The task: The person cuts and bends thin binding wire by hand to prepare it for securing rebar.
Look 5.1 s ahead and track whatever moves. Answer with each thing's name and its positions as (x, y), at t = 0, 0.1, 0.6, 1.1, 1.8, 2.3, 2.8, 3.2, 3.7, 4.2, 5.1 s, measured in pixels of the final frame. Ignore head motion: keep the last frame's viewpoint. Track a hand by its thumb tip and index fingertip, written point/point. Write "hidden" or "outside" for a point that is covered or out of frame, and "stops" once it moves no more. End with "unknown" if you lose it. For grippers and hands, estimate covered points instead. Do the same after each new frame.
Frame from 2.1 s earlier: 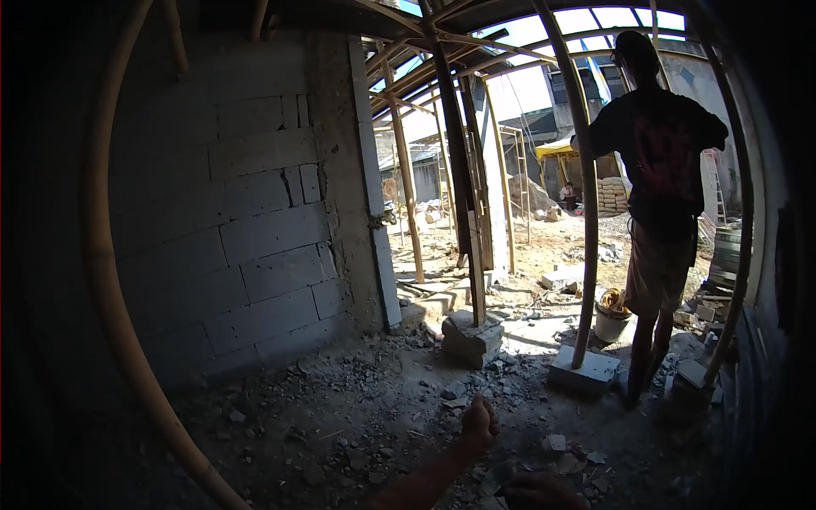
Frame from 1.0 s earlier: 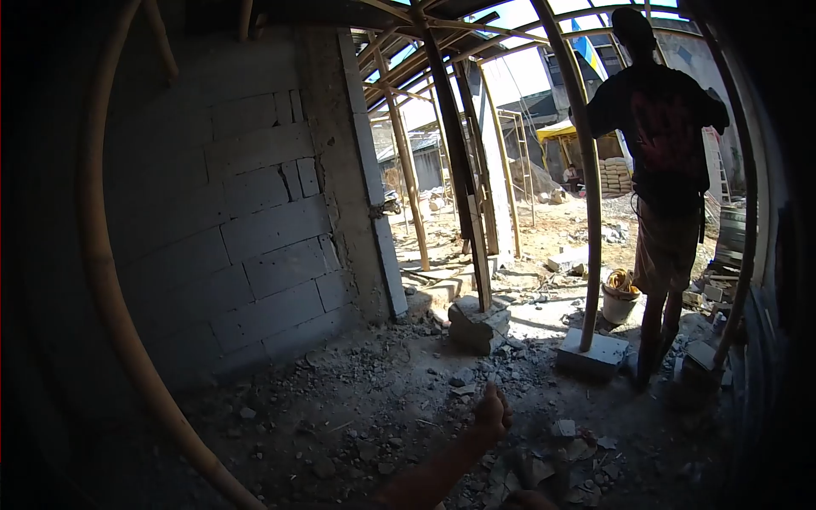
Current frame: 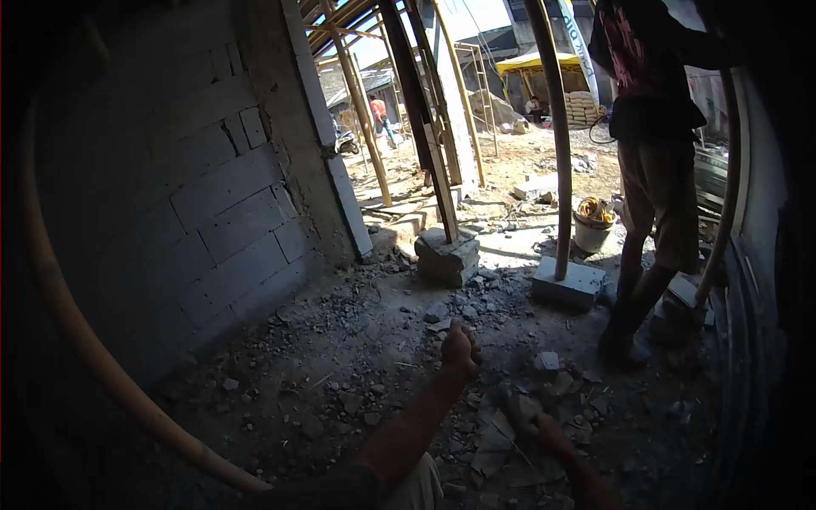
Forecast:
thin binding wire strand: hidden (499, 360) (476, 381) (485, 354) (456, 383) (465, 377) (476, 365) (486, 360) (490, 357) (480, 369) (466, 373)
left hand: (453, 319)/(459, 336) (441, 318)/(449, 334) (414, 315)/(428, 324) (437, 310)/(444, 327) (433, 309)/(438, 327) (434, 308)/(439, 326) (430, 309)/(436, 326) (440, 309)/(445, 331) (441, 313)/(448, 332) (435, 308)/(440, 329) (437, 313)/(451, 330)
right hand: (523, 427)/(527, 425) (564, 374)/(564, 379) (509, 426)/(514, 428) (514, 356)/(514, 364) (464, 412)/(470, 411) (475, 401)/(481, 402) (500, 374)/(500, 377) (512, 368)/(516, 372) (519, 371)/(522, 372) (504, 390)/(508, 390) (485, 389)/(477, 394)

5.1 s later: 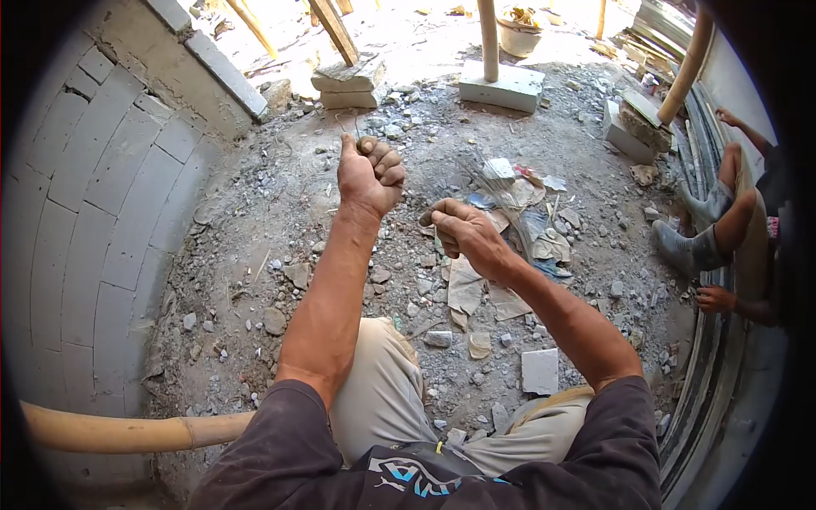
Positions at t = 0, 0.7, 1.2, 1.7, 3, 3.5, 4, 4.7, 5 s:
thin binding wire strand: (405, 201) (415, 205) (426, 185) (398, 212) (475, 214) (379, 216) (362, 220) (360, 245) (360, 238)
left hand: (344, 134)/(367, 149) (366, 139)/(387, 161) (412, 135)/(434, 165) (337, 134)/(362, 140) (497, 232)/(487, 238) (307, 139)/(331, 140) (305, 151)/(329, 157) (350, 295)/(352, 298) (334, 301)/(329, 301)
right hand: (438, 217)/(429, 226) (442, 237)/(441, 235) (440, 203)/(427, 213) (436, 261)/(434, 258) (486, 185)/(476, 184) (435, 274)/(425, 280) (397, 260)/(388, 268) (492, 241)/(502, 240) (518, 264)/(529, 271)

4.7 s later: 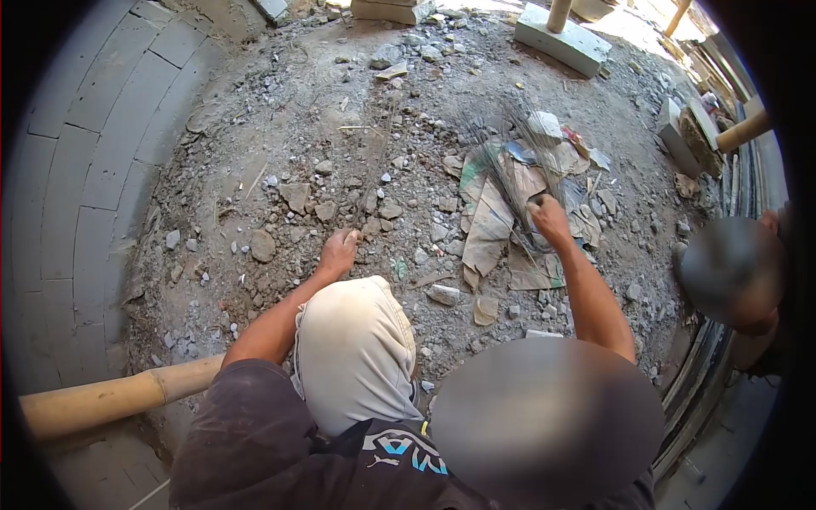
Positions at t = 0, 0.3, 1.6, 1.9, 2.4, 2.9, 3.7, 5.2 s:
thin binding wire strand: hidden hidden (562, 260) (553, 259) (567, 263) (614, 279) (605, 185) (615, 126)
left hand: (353, 231)/(355, 234) (333, 234)/(327, 233) (553, 255)/(544, 239) (555, 258)/(538, 239) (551, 256)/(535, 239) (556, 252)/(540, 236) (560, 102)/(586, 109) (614, 83)/(608, 73)
right hand: (528, 203)/(536, 205) (549, 236)/(557, 246) (573, 266)/(572, 270) (565, 268)/(561, 274) (580, 275)/(578, 280) (662, 301)/(654, 302) (628, 256)/(626, 221) (631, 158)/(615, 151)

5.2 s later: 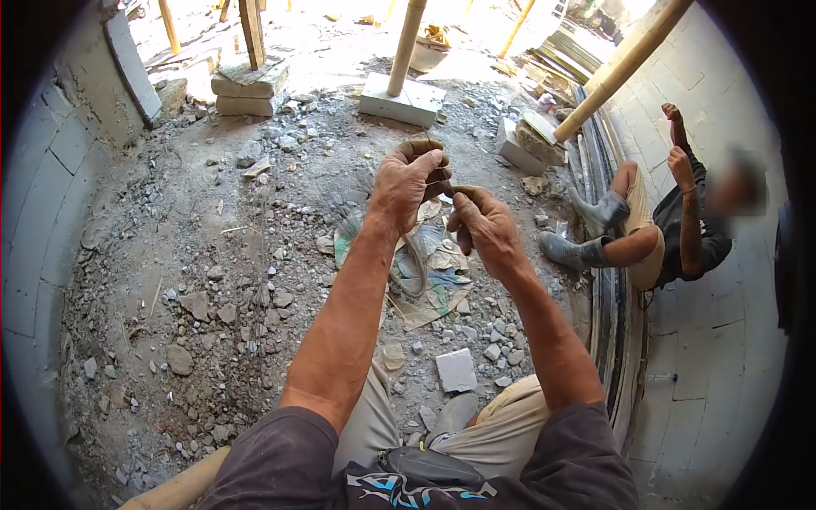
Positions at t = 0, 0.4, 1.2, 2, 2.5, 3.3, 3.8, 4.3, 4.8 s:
thin binding wire strand: (444, 182) (440, 185) (457, 179) (424, 195) (409, 197) (418, 194) (455, 189) (454, 213) (455, 223)
left hand: (438, 152)/(434, 144) (421, 143)/(391, 110) (450, 157)/(434, 131) (381, 137)/(388, 138) (364, 139)/(369, 143) (346, 151)/(352, 160) (383, 162)/(385, 172) (402, 159)/(408, 167) (428, 135)/(444, 145)
right hand: (459, 201)/(448, 199) (467, 212)/(458, 209) (472, 195)/(460, 192) (455, 234)/(451, 228) (438, 242)/(434, 234) (501, 224)/(486, 232) (531, 212)/(521, 217) (490, 243)/(491, 252) (473, 251)/(465, 258)

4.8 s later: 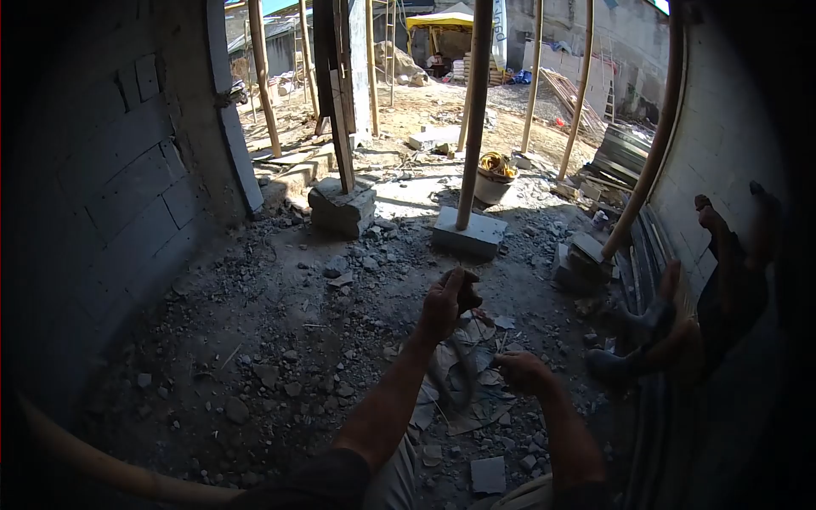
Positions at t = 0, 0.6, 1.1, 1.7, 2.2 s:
thin binding wire strand: (482, 337) (472, 309) (471, 310) (450, 303) (463, 305)
left hand: (459, 270)/(472, 277) (436, 267)/(445, 268) (432, 266)/(439, 266) (410, 263)/(416, 263) (408, 266)/(414, 265)
right hand: (499, 361)/(494, 367) (497, 330)/(491, 336) (504, 326)/(501, 331) (503, 319)/(497, 323) (512, 319)/(507, 327)

